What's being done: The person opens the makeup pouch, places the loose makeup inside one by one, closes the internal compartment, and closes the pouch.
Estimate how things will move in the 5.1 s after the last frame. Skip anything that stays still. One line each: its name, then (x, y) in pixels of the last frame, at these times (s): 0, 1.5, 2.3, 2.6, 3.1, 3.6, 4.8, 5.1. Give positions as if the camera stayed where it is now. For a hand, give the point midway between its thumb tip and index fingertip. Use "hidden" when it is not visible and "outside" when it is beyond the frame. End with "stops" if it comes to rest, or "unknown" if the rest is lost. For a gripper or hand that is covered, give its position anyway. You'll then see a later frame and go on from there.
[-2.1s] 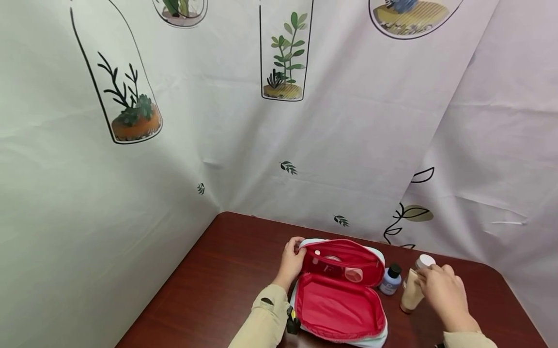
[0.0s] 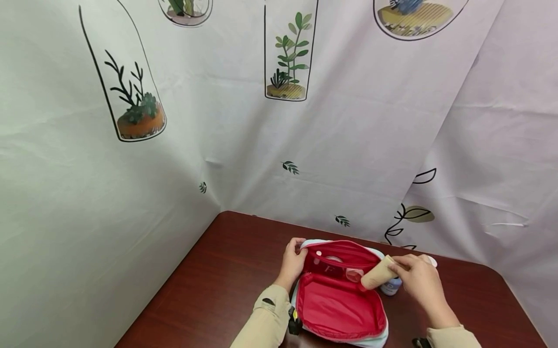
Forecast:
cream cosmetic tube: (378, 275) (350, 281) (331, 280) (335, 286) (338, 291) stops
clear bottle with white cap: (428, 263) (428, 263) (428, 263) (428, 263) (428, 263) (428, 263) (421, 275) (422, 277)
right hand: (391, 266) (361, 276) (348, 281) (357, 292) (361, 299) (375, 290) (427, 269) (426, 270)

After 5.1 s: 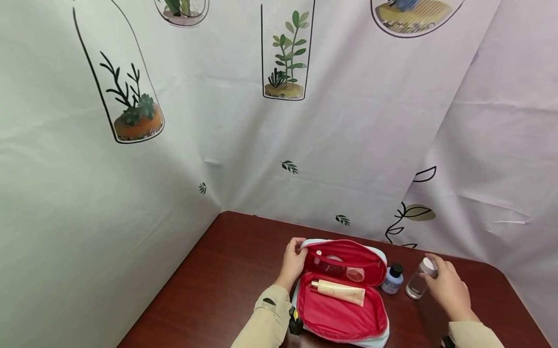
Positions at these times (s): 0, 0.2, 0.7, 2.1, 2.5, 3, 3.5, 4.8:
clear bottle with white cap: (420, 278) (422, 279) (416, 286) (385, 280) (365, 283) (332, 287) (326, 293) (325, 302)
right hand: (426, 268) (426, 270) (418, 276) (382, 269) (364, 275) (342, 287) (337, 296) (337, 310)

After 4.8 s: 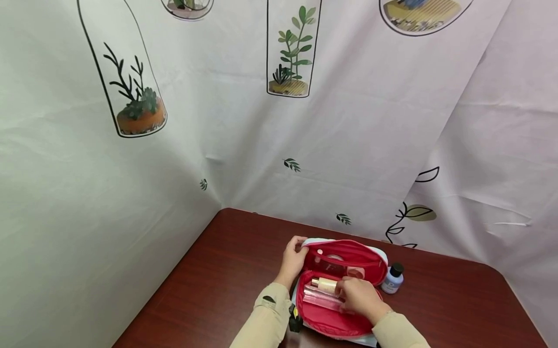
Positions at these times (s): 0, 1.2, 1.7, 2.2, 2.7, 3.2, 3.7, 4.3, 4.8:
blue bottle with black cap: (393, 279) (393, 280) (394, 281) (404, 275) (400, 275) (384, 283) (372, 286) (370, 295) (370, 310)
right hand: (337, 308) (393, 271) (394, 273) (404, 266) (398, 265) (386, 270) (370, 277) (366, 284) (365, 292)

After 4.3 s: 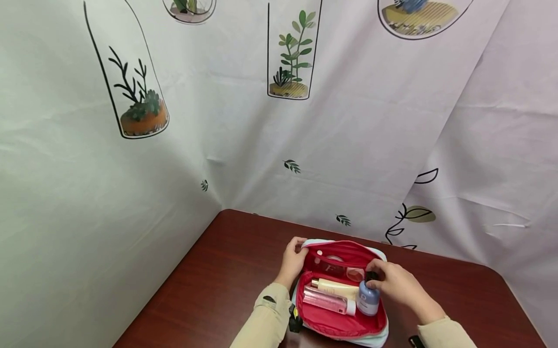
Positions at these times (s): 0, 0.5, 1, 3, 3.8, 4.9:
blue bottle with black cap: (369, 295) (369, 310) (366, 313) (365, 319) stops
right hand: (365, 284) (364, 293) (365, 294) (388, 271) (386, 276) (386, 275)

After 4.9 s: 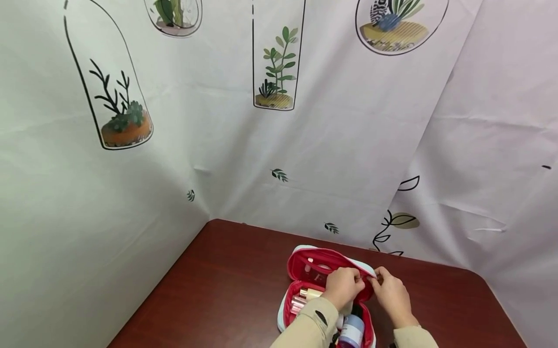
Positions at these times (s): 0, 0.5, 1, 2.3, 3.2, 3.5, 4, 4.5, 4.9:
left hand: (358, 288) (354, 288) (352, 288) (333, 285) (325, 283) (322, 282) (313, 280) (306, 277) (304, 275)

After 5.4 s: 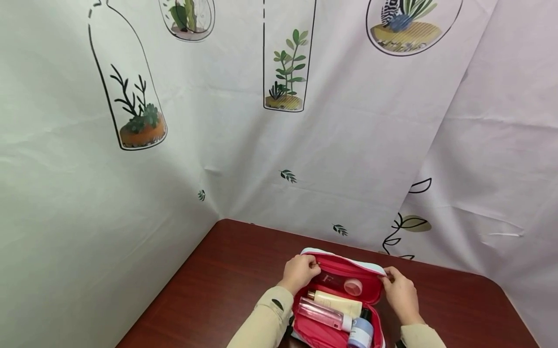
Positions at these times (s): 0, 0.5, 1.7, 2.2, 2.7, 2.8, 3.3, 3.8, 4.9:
left hand: (310, 273) (307, 271) (300, 267) (295, 265) (295, 270) (294, 271) (295, 253) (297, 267) (332, 295)
right hand: (383, 279) (382, 274) (382, 274) (382, 274) (379, 288) (378, 292) (386, 270) (379, 288) (378, 284)

